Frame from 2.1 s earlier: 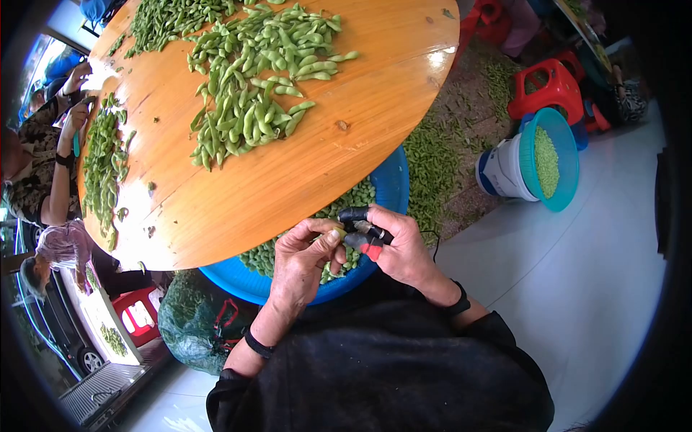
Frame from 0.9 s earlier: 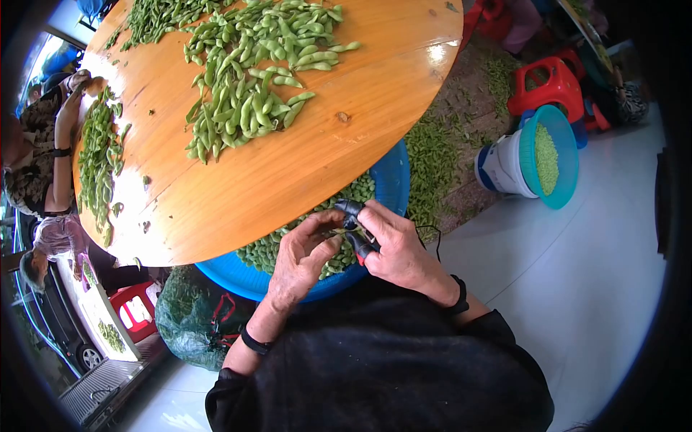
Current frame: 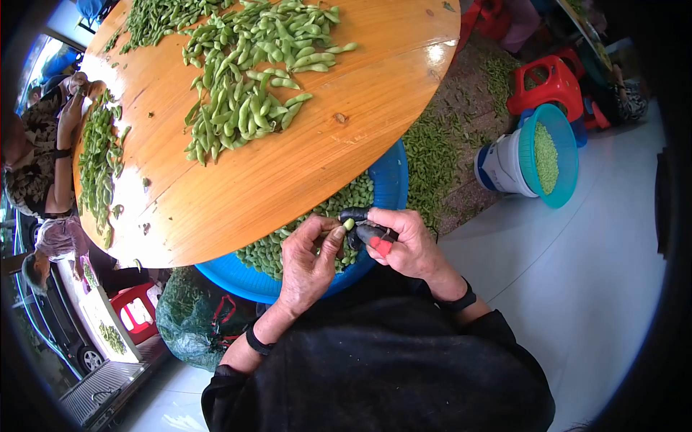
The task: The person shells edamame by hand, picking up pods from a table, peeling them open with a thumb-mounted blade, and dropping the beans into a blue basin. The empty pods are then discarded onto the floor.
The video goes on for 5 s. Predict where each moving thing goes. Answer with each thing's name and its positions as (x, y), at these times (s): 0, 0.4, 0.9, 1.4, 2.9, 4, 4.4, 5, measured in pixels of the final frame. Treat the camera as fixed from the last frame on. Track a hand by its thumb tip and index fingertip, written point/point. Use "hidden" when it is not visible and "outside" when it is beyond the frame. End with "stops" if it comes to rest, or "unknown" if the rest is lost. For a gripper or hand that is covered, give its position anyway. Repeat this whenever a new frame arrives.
green edamame pod: (348, 225) (350, 225) (353, 239) hidden hidden hidden hidden hidden
left hand: (341, 229)/(342, 234) (341, 230)/(343, 234) (343, 236)/(346, 248) (331, 241)/(325, 248) (200, 158)/(196, 149) (316, 230)/(313, 231) (317, 228)/(300, 226) (326, 240)/(321, 241)
right hand: (370, 240)/(354, 231) (368, 235)/(351, 226) (370, 245)/(359, 237) (376, 229)/(361, 204) (443, 192)/(434, 171) (349, 246)/(336, 231) (344, 245)/(338, 237) (344, 240)/(334, 240)

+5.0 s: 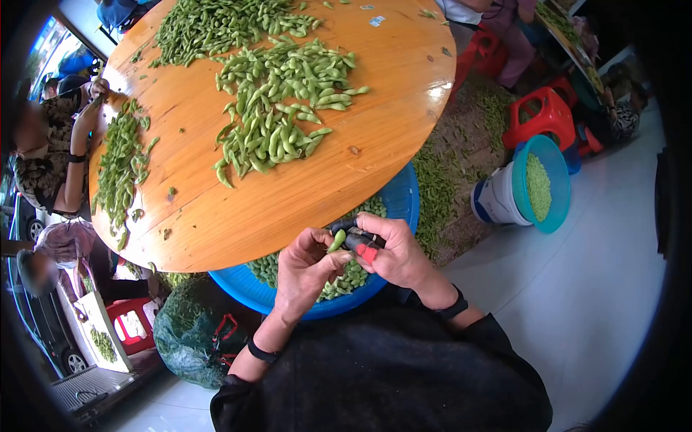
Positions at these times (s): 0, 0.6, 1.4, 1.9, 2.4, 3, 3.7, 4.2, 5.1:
green edamame pod: (337, 240) (333, 239) (339, 264) (339, 262) (338, 261) (410, 200) hidden hidden hidden
green edamame pod: (222, 176) (222, 176) (222, 176) (222, 176) (222, 176) (222, 176) (248, 190) (332, 225) (386, 208)
left hand: (343, 248)/(338, 249) (333, 241)/(339, 257) (333, 250)/(338, 242) (330, 255)/(334, 246) (330, 253)/(332, 245) (336, 291)/(343, 283) (250, 197)/(252, 191) (325, 231)/(321, 233) (318, 265)/(312, 267)
right hand: (357, 248)/(348, 249) (365, 258)/(359, 245) (350, 249)/(336, 238) (354, 247)/(343, 234) (349, 250)/(334, 232) (428, 202)/(417, 179) (396, 220)/(384, 205) (357, 235)/(341, 234) (390, 248)/(385, 235)

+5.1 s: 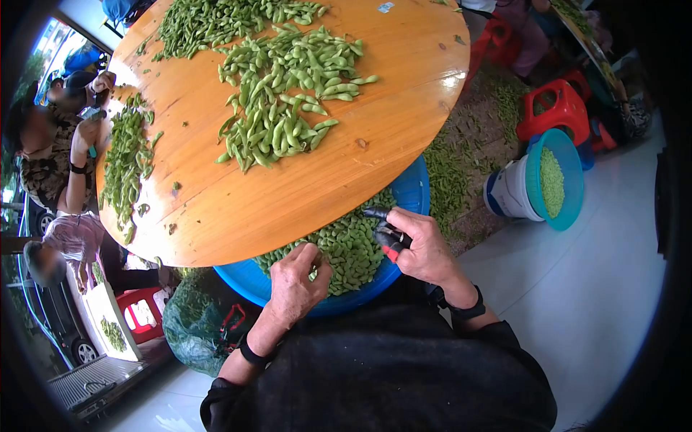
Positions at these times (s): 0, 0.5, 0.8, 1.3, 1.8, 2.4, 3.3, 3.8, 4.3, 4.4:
green edamame pod: (393, 206) (419, 197) hidden hidden hidden hidden hidden hidden hidden hidden
green edamame pod: hidden hidden hidden (315, 195) (343, 227) (352, 242) (343, 234) (344, 238) (357, 249) (357, 248)
left hand: (323, 261)/(316, 264) (320, 216)/(327, 198) (274, 144)/(269, 129) (313, 204)/(319, 202) (335, 237)/(331, 235) (337, 241)/(341, 242) (342, 238)/(352, 236) (341, 242)/(355, 234) (354, 246)/(356, 253) (356, 247)/(356, 255)
right hand: (397, 246)/(392, 233) (429, 186)/(432, 185) (480, 180)/(483, 172) (390, 222)/(376, 202) (365, 245)/(346, 232) (373, 244)/(363, 244) (370, 256)/(362, 237) (373, 250)/(366, 235) (361, 249)/(359, 227) (362, 249)/(360, 228)

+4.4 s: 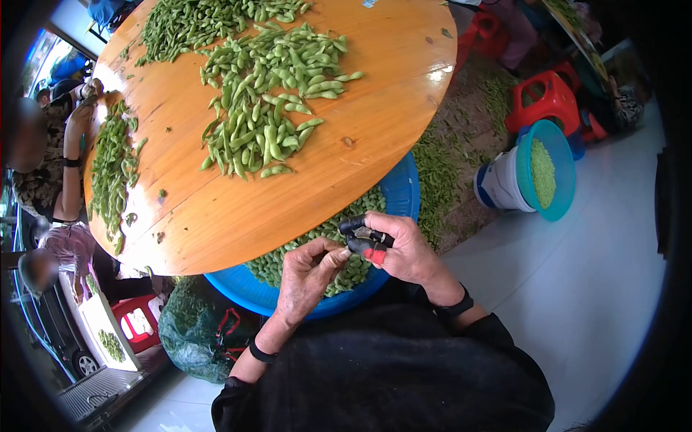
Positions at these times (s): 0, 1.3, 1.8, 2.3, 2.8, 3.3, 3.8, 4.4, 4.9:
green edamame pod: (276, 171) (276, 171) (305, 196) (339, 230) (350, 244) (344, 239) (342, 239) (340, 238) (392, 211)
left hand: (346, 248)/(346, 256) (272, 219)/(280, 200) (297, 205)/(295, 197) (334, 240)/(331, 237) (336, 251)/(337, 242) (337, 240)/(345, 249) (333, 240)/(342, 232) (343, 239)/(345, 249) (347, 267)/(351, 261)
right hand: (352, 251)/(349, 230) (465, 180)/(474, 160) (399, 216)/(391, 206) (359, 244)/(346, 230) (374, 241)/(365, 243) (369, 249)/(366, 245) (358, 258)/(351, 241) (368, 245)/(358, 229) (414, 215)/(396, 208)

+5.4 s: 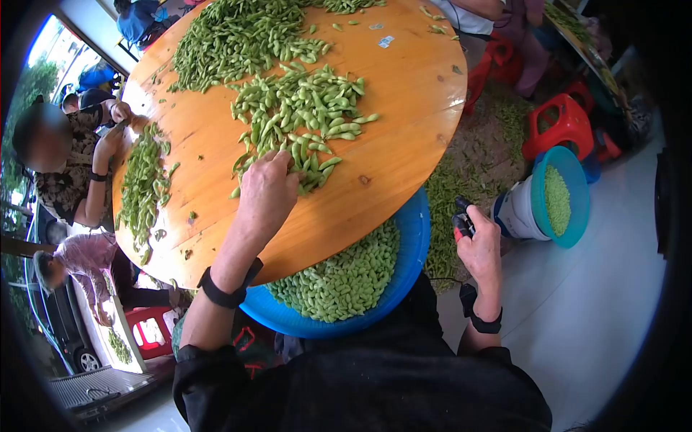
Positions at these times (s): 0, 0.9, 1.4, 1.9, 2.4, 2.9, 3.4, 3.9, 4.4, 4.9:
green edamame pod: hidden (356, 256) (359, 255) (365, 270) (361, 265) (359, 260) (366, 255) (369, 260) (369, 267) (354, 269)
left hand: (291, 174)/(287, 163) (344, 261)/(347, 258) (347, 263)/(349, 259) (349, 266)/(360, 272) (362, 272)/(357, 267) (351, 262)/(367, 253) (358, 265)/(358, 271) (363, 267)/(359, 273) (373, 275)/(365, 276) (349, 279)/(354, 260)
right hand: (468, 231)/(463, 206) (380, 274)/(362, 256) (376, 278)/(366, 267) (384, 270)/(388, 273) (386, 284)/(384, 275) (379, 277)/(373, 259) (382, 269)/(383, 276) (379, 271)/(388, 279) (384, 279)/(388, 278) (378, 284)/(373, 273)

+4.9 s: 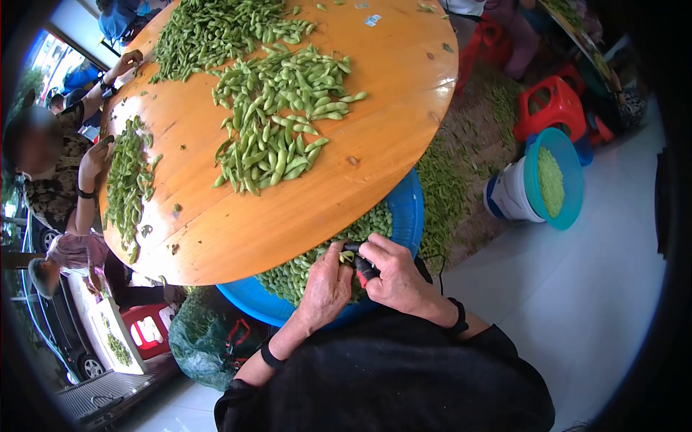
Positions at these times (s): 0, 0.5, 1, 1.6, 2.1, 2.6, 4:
green edamame pod: hidden hidden (308, 198) (349, 242) (355, 259) (358, 259) (355, 248)
left hand: (342, 266)/(346, 246) (279, 184)/(275, 172) (311, 221)/(298, 208) (342, 256)/(336, 252) (365, 264)/(358, 250) (357, 266)/(360, 253) (343, 249)/(353, 247)
right hand: (372, 271)/(366, 260) (468, 217)/(468, 195) (395, 241)/(393, 235) (370, 253)/(375, 263) (379, 269)/(374, 262) (383, 272)/(381, 266) (371, 261)/(376, 261)

